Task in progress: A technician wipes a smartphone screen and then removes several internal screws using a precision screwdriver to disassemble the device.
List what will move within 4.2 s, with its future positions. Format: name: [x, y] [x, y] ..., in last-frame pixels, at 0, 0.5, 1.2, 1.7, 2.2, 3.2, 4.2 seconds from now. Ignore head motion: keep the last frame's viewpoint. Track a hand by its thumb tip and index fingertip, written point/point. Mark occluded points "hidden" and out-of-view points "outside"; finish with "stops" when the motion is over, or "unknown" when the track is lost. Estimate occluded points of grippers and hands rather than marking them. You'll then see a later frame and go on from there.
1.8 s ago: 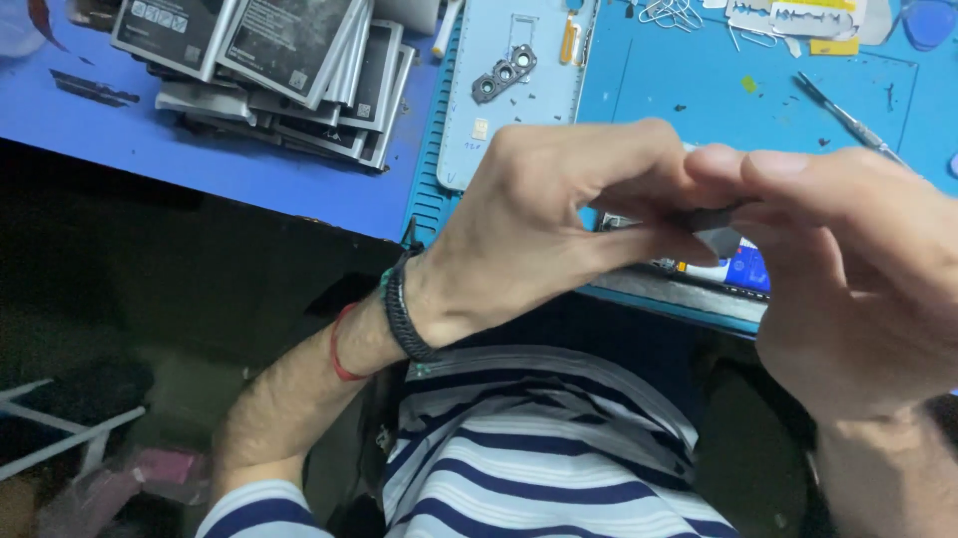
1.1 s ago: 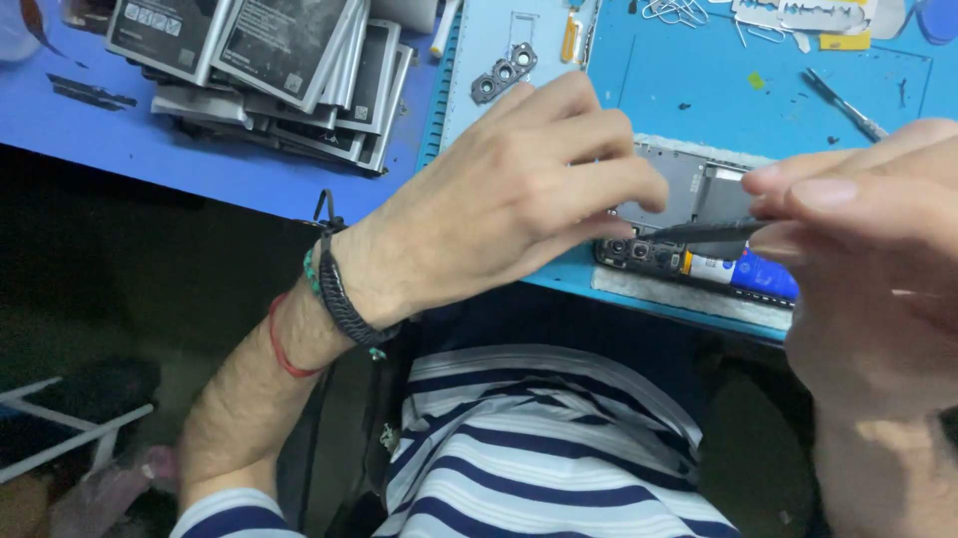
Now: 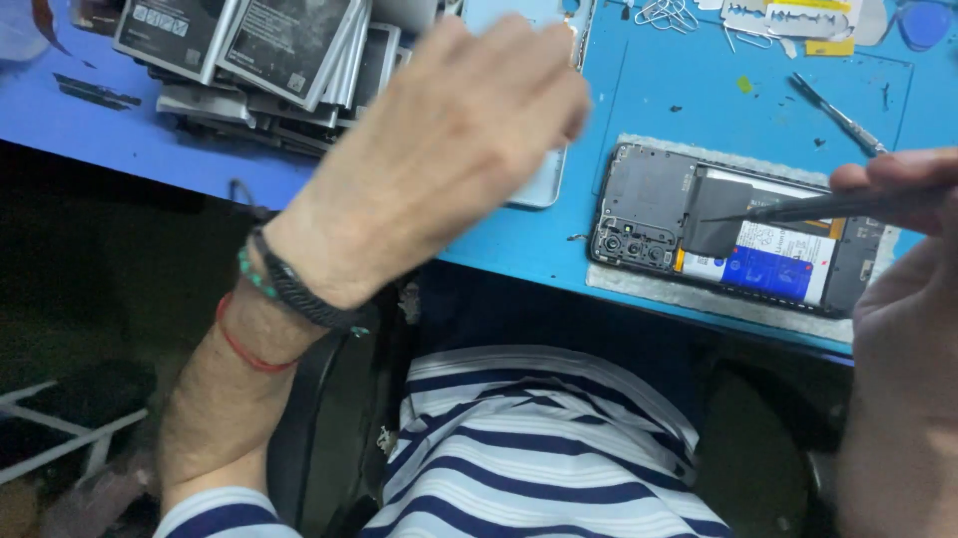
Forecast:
dark precision screwdriver: [831, 206] [720, 233] [663, 237] [657, 239] [666, 232] [683, 247] [727, 188]
left hand: [560, 113]/[555, 132] [539, 135]/[507, 154] [634, 263]/[655, 224] [654, 264]/[662, 210] [670, 276]/[649, 215] [606, 246]/[586, 242] [519, 86]/[505, 92]
right hand: outside/[894, 165] [767, 222]/[811, 183] [648, 218]/[679, 208] [691, 217]/[690, 188] [710, 217]/[699, 191] [711, 240]/[712, 219] [809, 154]/[842, 118]

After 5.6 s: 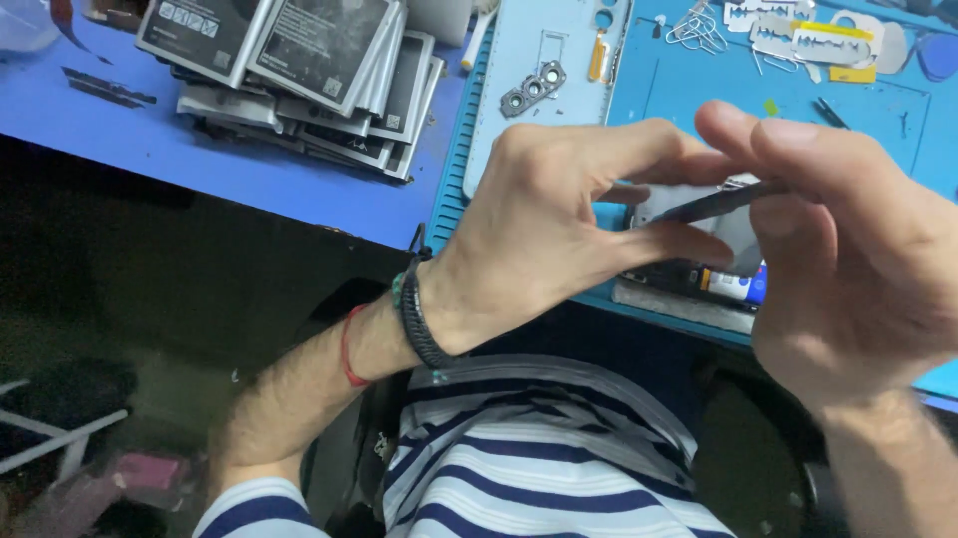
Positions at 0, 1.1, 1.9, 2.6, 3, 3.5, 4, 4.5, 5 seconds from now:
dark precision screwdriver: [718, 203] [729, 213] [721, 217] [812, 191] [790, 138] [759, 123] [759, 126] [742, 100] [758, 80]
left hand: [721, 255]/[704, 187] [725, 246]/[721, 208] [695, 248]/[718, 197] [640, 191]/[626, 213] [541, 91]/[541, 118] [612, 97]/[624, 85] [608, 116]/[642, 95] [719, 172]/[759, 78] [739, 158]/[764, 87]
right hand: [766, 200]/[765, 137] [745, 178]/[772, 146] [730, 189]/[783, 163] [900, 158]/outside [850, 105]/[913, 36] [800, 98]/[854, 33] [807, 99]/[862, 30] [747, 104]/[783, 2] [756, 57]/outside

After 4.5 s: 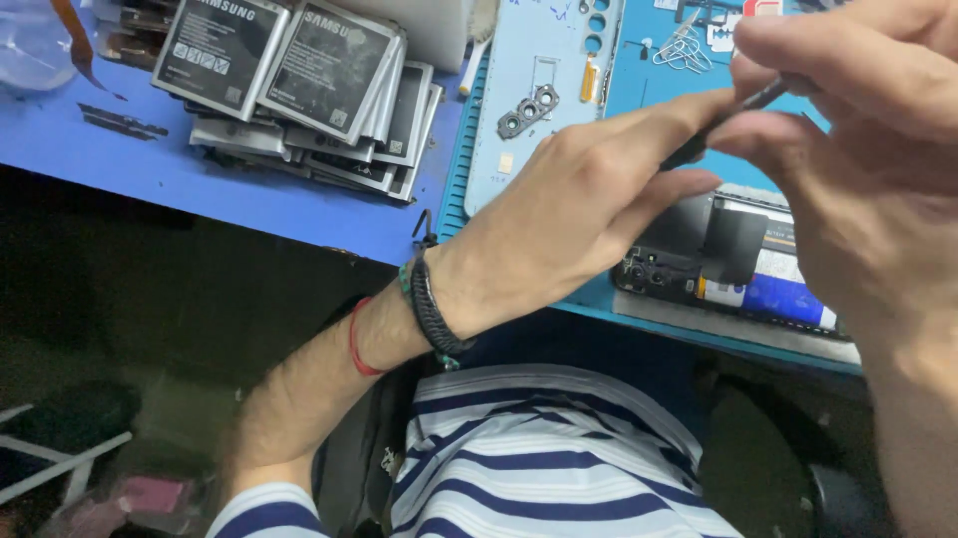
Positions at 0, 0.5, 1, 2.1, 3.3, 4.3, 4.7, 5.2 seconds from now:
dark precision screwdriver: [726, 120] [740, 101] [747, 129] [751, 127] [846, 151] [823, 158] [835, 161] [830, 144]
left hand: [708, 187]/[741, 100] [725, 175]/[746, 108] [719, 176]/[749, 134] [662, 177]/[649, 167] [581, 125]/[576, 143] [725, 186]/[761, 144] [712, 140]/[748, 126] [796, 206]/[835, 132]
right hand: [731, 124]/[759, 31] [737, 80]/[763, 25] [729, 74]/[783, 49] [779, 71]/[781, 26] [899, 119]/outside [876, 136]/[905, 83] [872, 128]/outside [828, 163]/[871, 65]

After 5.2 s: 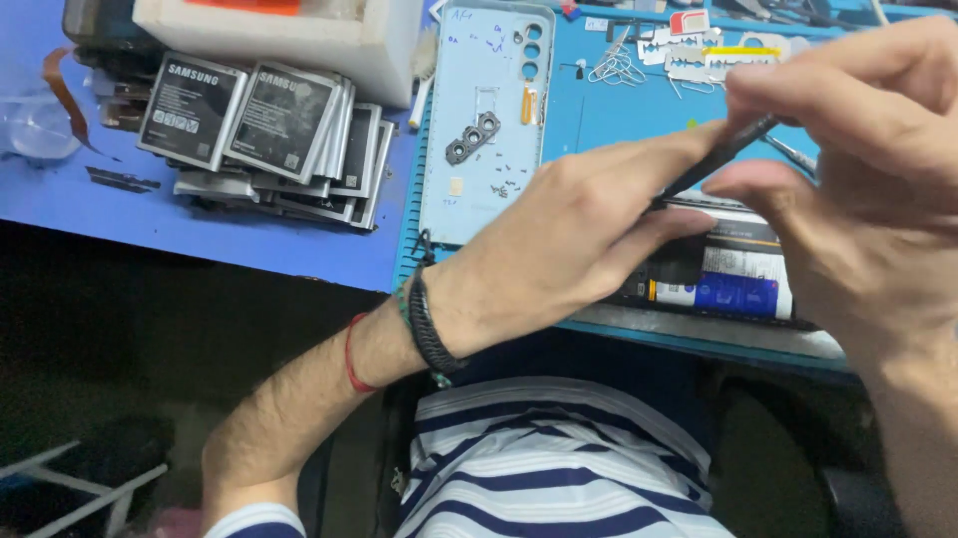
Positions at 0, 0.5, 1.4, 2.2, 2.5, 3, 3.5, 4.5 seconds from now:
dark precision screwdriver: [721, 155] [740, 144] [740, 152] [733, 146] [723, 169] [753, 145] hidden hidden
metal pry tool: [796, 158] [796, 158] [796, 158] [796, 158] [796, 158] [796, 158] [796, 158] [878, 162]
left hand: [701, 214]/[727, 143] [705, 187]/[734, 128] [729, 195]/[750, 162] [745, 212]/[708, 156] [651, 219]/[658, 183] [660, 194]/[648, 195] [663, 188]/[639, 183] [749, 337]/[781, 229]
right hand: [720, 173]/[744, 82] [713, 139]/[743, 80] [717, 157]/[747, 89] [729, 159]/[749, 72] [734, 123]/[738, 115] [771, 133]/[802, 52] outside [888, 152]/[848, 159]

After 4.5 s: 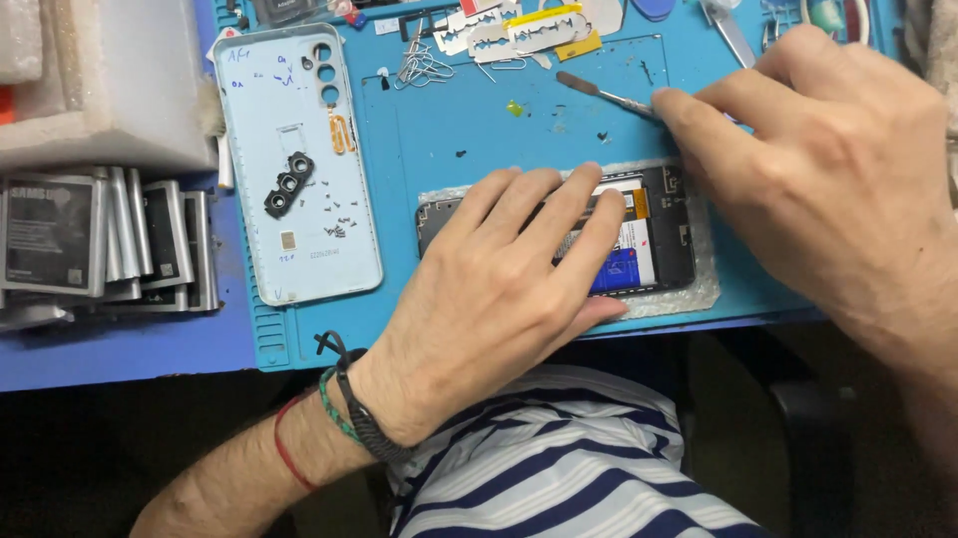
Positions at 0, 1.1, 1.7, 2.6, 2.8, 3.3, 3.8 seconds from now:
opened smartphone: [561, 236] [616, 182] [621, 186] [612, 190] [608, 190] [603, 193] [568, 234]
metal pry tool: [659, 114] [942, 175] [879, 158] [884, 214] [870, 266] [820, 314] [838, 328]
black speaker module: [672, 224] [739, 157] [729, 155] [728, 170] [725, 173] [725, 167] [686, 215]
left hand: [624, 307]/[607, 198] [678, 209]/[650, 177] [675, 203]/[634, 178] [676, 212]/[664, 170] [672, 211]/[654, 177] [668, 208]/[642, 177] [655, 262]/[656, 198]
right hand: [705, 83]/[672, 98] [915, 182]/[955, 166] [919, 169]/[940, 146] [837, 249]/[888, 235] [827, 316]/[835, 258] [786, 262]/[789, 214] [828, 414]/[836, 333]

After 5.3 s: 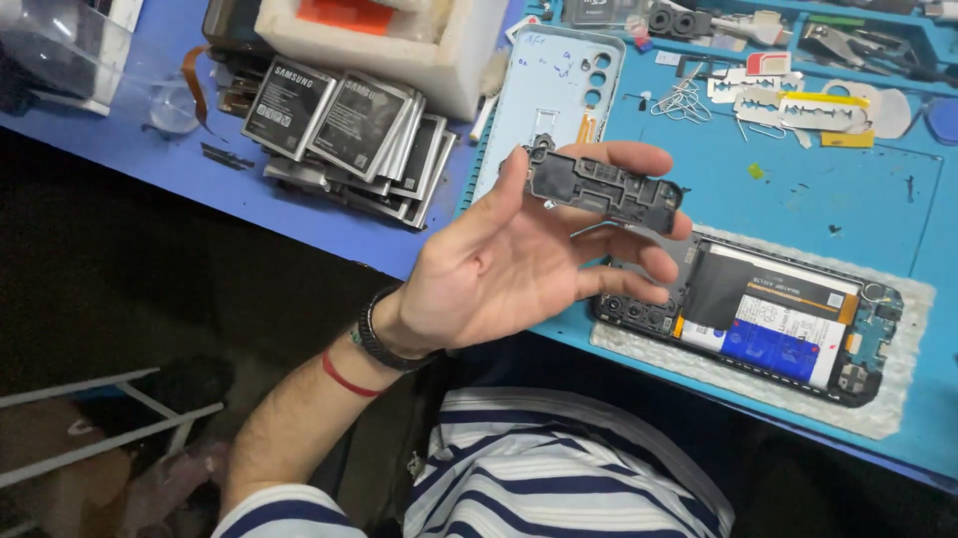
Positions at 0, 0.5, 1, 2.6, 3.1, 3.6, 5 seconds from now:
opened smartphone: [745, 311] [745, 311] [745, 311] [719, 301] [730, 305] [733, 263] [721, 259]
metal pry tool: hidden hidden hidden hidden [819, 418] [830, 348] [750, 351]
black speaker module: [605, 190] [575, 125] [549, 151] stops
left hand: [519, 154]/[657, 165] [551, 105]/[537, 89] [696, 300]/[692, 271] [602, 336]/[660, 209] [662, 318]/[672, 257] [695, 291]/[613, 246] [695, 288]/[604, 249]

